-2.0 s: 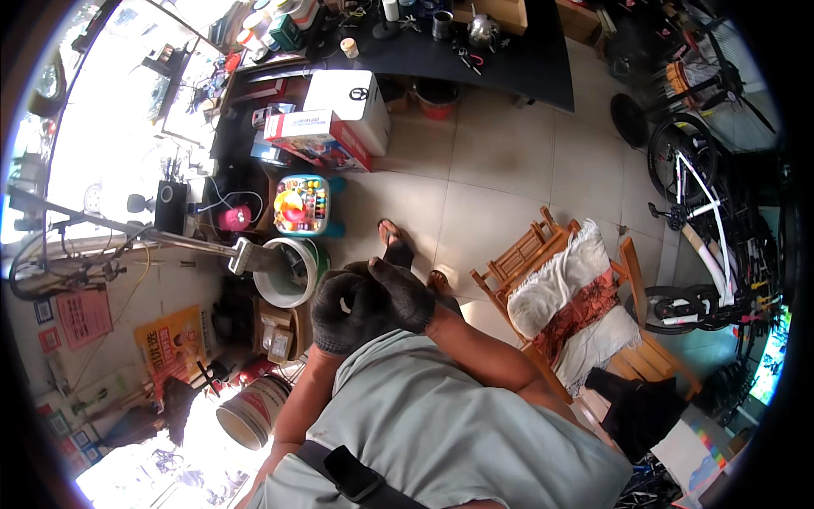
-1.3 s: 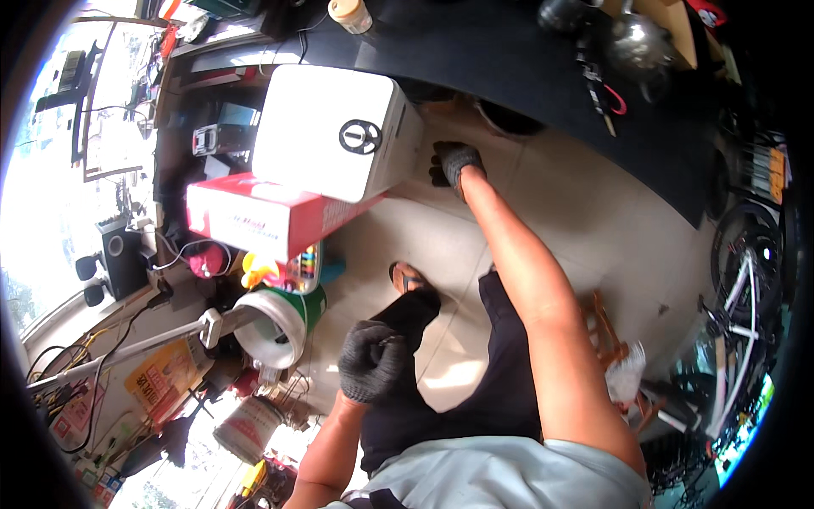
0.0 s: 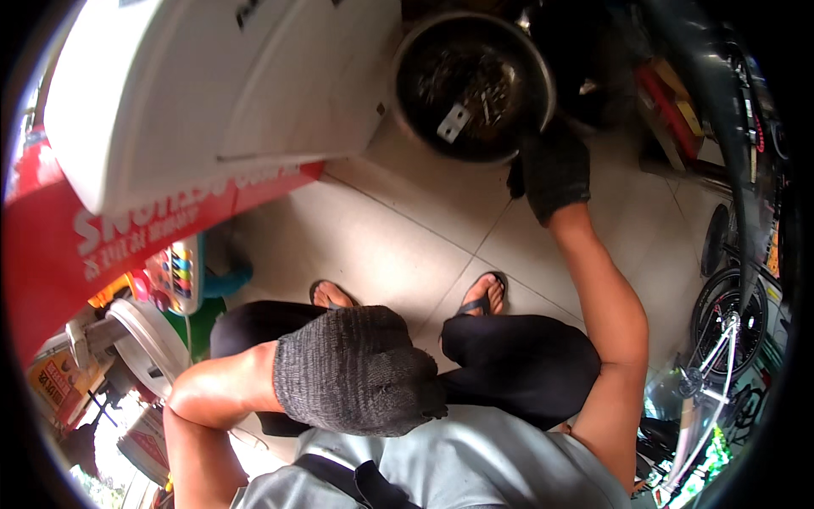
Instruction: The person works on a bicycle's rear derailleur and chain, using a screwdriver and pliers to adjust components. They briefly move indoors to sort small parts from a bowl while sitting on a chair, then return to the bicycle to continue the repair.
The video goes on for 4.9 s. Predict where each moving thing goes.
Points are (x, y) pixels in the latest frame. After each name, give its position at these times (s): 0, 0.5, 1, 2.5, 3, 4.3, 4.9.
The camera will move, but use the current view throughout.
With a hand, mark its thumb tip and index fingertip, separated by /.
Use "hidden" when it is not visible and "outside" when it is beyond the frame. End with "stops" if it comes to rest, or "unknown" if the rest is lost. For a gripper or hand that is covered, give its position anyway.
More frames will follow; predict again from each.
metal bowl of screws and small parts: (472, 87) (412, 230) (397, 225) stops
left hand: (399, 407)/(432, 393) (378, 401)/(382, 393) (382, 394)/(385, 390) (390, 396)/(393, 384) (391, 396)/(391, 388) stops
right hand: (517, 129)/(516, 132) (451, 221)/(456, 225) (471, 250)/(477, 247) (432, 264)/(410, 250) (450, 241)/(423, 223) (431, 216)/(429, 203) (443, 238)/(440, 232)

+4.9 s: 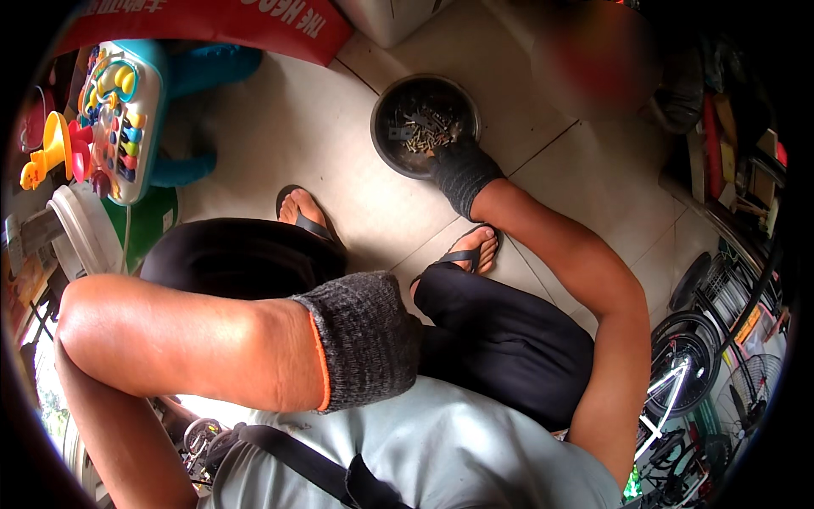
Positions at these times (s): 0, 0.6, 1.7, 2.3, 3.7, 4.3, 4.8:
right hand: (447, 172)/(444, 165) (448, 175)/(444, 169) (430, 128)/(424, 106) (408, 140)/(402, 116) (413, 173)/(402, 142) stops

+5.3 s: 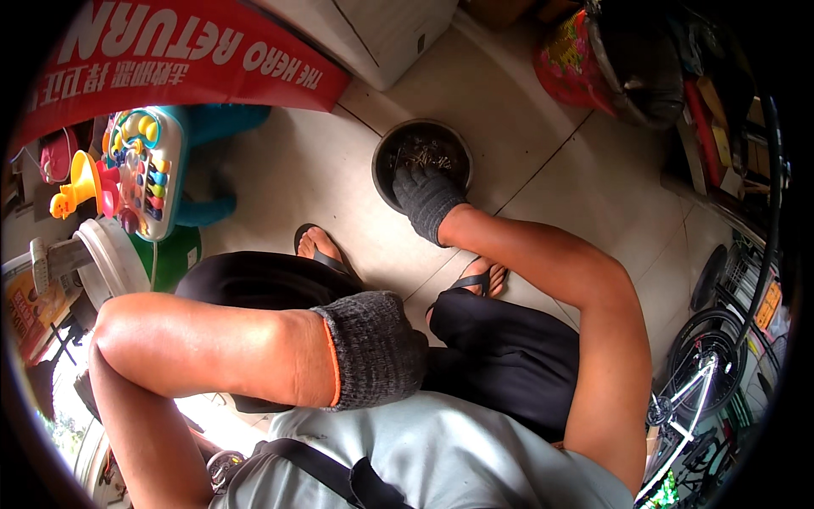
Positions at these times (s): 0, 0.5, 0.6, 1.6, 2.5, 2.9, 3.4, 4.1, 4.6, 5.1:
metal bowl of screws and small parts: (422, 163) (422, 165) (423, 164) (525, 64) hidden hidden hidden hidden hidden hidden
left hand: (379, 364)/(381, 360) (379, 364)/(382, 358) (380, 363)/(383, 358) (369, 366)/(364, 355) (400, 313)/(387, 300) unknown
right hand: (416, 206)/(402, 180) (421, 201)/(413, 178) (424, 198)/(415, 175) (502, 108)/(488, 89) (505, 77)/(502, 61) outside outside outside (197, 508)/outside (161, 481)/(163, 482)

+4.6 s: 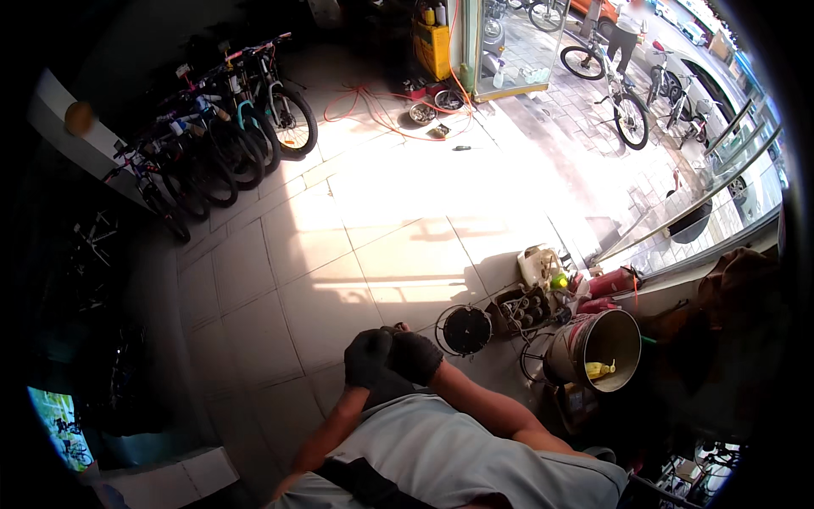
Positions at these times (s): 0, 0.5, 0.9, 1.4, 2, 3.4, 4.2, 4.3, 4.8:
green-handled screwdriver: (466, 148) (466, 148) (466, 148) (466, 148) (475, 161) hidden hidden hidden (688, 172)
left hand: (391, 338)/(389, 334) (433, 168)/(429, 172) (435, 124)/(434, 131) (437, 121)/(431, 125) (444, 125)/(440, 127) (607, 78)/(603, 81) (647, 103)/(643, 106) (650, 106)/(646, 110) (669, 123)/(666, 127)
right hand: (399, 334)/(387, 336) (435, 167)/(427, 166) (462, 126)/(460, 130) (475, 143)/(477, 146) (467, 154)/(468, 161) (623, 174)/(624, 184) (658, 172)/(656, 178) (662, 175)/(660, 181) (685, 173)/(684, 176)

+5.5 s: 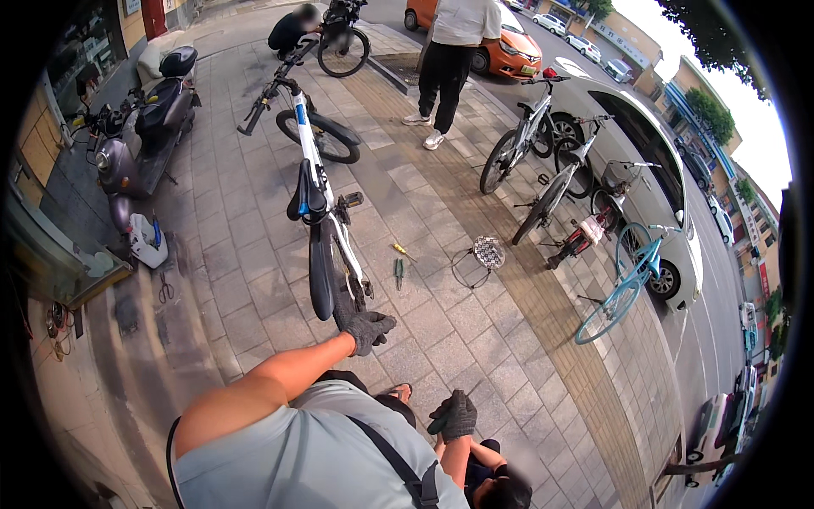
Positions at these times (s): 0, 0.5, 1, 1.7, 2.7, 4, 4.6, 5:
green-handled screwdriver: (441, 419) (491, 290) (494, 212) (456, 240) (401, 286) (395, 290) stops
left hand: (397, 323)/(394, 328) (466, 284)/(466, 288) (479, 224)/(479, 229) (455, 260)/(454, 261) (384, 307)/(378, 307) (378, 313)/(374, 312) (374, 309)/(370, 304) (371, 314)/(367, 311)
right hand: (454, 396)/(450, 399) (476, 291)/(472, 286) (482, 219)/(473, 220) (458, 250)/(452, 255) (407, 287)/(404, 291) (367, 282)/(361, 286) stops

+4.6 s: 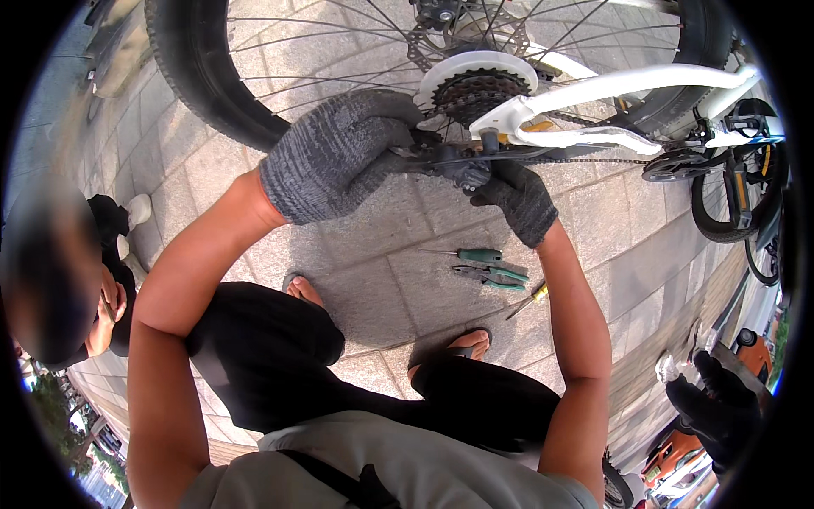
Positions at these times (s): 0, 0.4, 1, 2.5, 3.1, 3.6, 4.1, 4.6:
black rear derailleur: (458, 163) (459, 169) (463, 189) (396, 180) (392, 175) (387, 176) (392, 175) (411, 177)
left hand: (390, 164)/(409, 144) (371, 147)/(382, 132) (398, 156)/(413, 144) (393, 146)/(395, 133) (399, 133)/(400, 119) (391, 136)/(393, 121) (400, 124)/(405, 113) (424, 159)/(430, 147)
right hand: (484, 182)/(474, 170) (495, 179)/(485, 157) (501, 178)/(490, 161) (506, 173)/(497, 151) (511, 180)/(504, 149) (506, 181)/(503, 148) (507, 181)/(498, 153) (508, 180)/(500, 167)

